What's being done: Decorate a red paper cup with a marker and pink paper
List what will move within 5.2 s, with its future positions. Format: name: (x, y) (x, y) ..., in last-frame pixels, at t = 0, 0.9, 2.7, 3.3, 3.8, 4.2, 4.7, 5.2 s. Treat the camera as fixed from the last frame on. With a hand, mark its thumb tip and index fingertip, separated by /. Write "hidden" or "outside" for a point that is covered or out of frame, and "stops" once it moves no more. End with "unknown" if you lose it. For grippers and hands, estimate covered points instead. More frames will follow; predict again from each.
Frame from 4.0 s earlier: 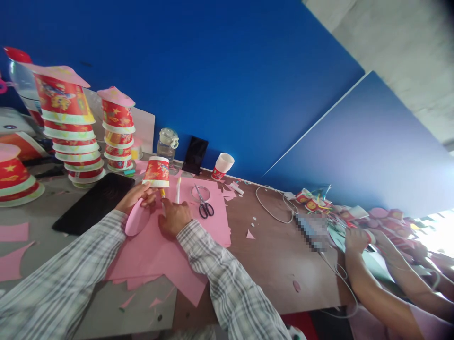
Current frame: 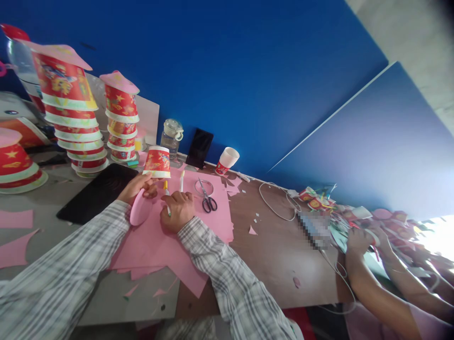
white marker with yellow end: (182, 182) (182, 182) (173, 198) stops
right hand: (163, 207)/(161, 199) (170, 193)/(175, 184) (166, 203)/(161, 196) (167, 201)/(163, 194) (168, 204)/(163, 196) (166, 201)/(163, 193) (167, 203)/(164, 197) (170, 200)/(166, 191)

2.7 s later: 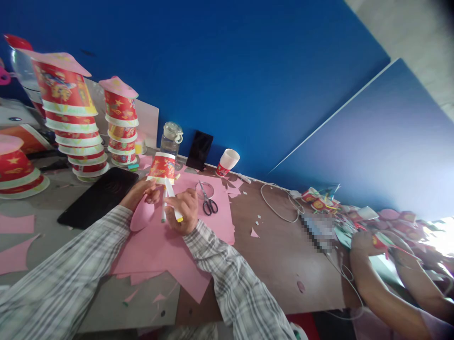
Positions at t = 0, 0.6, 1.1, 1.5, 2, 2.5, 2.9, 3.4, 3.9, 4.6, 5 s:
white marker with yellow end: (173, 201) (173, 203) (174, 203) (172, 203) (172, 203) (175, 202) (174, 204) (174, 202) (178, 196) (178, 187) (178, 185)
right hand: (166, 206)/(161, 199) (167, 205)/(163, 197) (168, 207)/(163, 200) (166, 204)/(163, 196) (167, 207)/(164, 200) (170, 203)/(166, 195) (168, 206)/(165, 198) (168, 205)/(164, 196) (172, 202)/(170, 190) (168, 198)/(171, 191) (167, 196)/(170, 191)

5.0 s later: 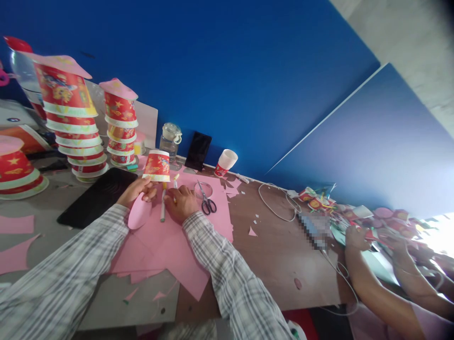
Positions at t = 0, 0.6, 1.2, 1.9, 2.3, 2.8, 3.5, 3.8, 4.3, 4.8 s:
white marker with green end: (162, 208) (162, 208) (162, 208) (165, 196) (168, 201) (181, 188) (183, 200) stops
right hand: (166, 196)/(169, 191) (165, 196)/(173, 190) (171, 198)/(169, 196) (162, 212)/(161, 207) (167, 207)/(161, 203) (181, 197)/(177, 182) (177, 198)/(174, 187) stops

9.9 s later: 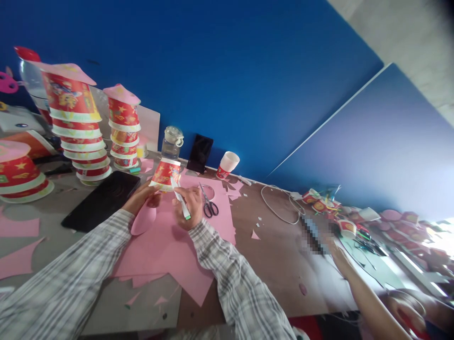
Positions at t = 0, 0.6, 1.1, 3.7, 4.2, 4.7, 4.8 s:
left hand: (159, 186)/(163, 186) (159, 186)/(161, 187) (159, 186)/(161, 187) (155, 183)/(154, 189) stops

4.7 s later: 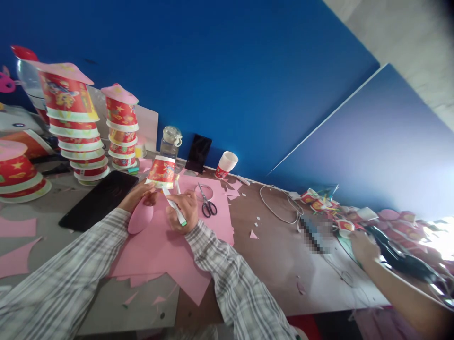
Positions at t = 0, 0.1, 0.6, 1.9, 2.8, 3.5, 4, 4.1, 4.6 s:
red paper cup: (162, 172) (163, 173) (163, 173) (154, 168) (152, 167) (154, 167) (158, 169) (160, 170) (165, 171)
white marker with green end: (176, 209) (176, 209) (177, 209) (177, 205) (167, 213) (168, 203) stops
left hand: (154, 184)/(151, 190) (154, 184)/(153, 190) (154, 184)/(154, 189) (147, 177)/(155, 180) (144, 176)/(152, 181) (145, 176)/(156, 180) (150, 179)/(155, 184) (151, 179)/(160, 183) (153, 180)/(167, 184)
right hand: (169, 206)/(167, 197) (169, 206)/(167, 196) (168, 206)/(167, 196) (170, 202)/(172, 189) (164, 209)/(161, 202) (165, 202)/(170, 191) (175, 198)/(179, 185) stops

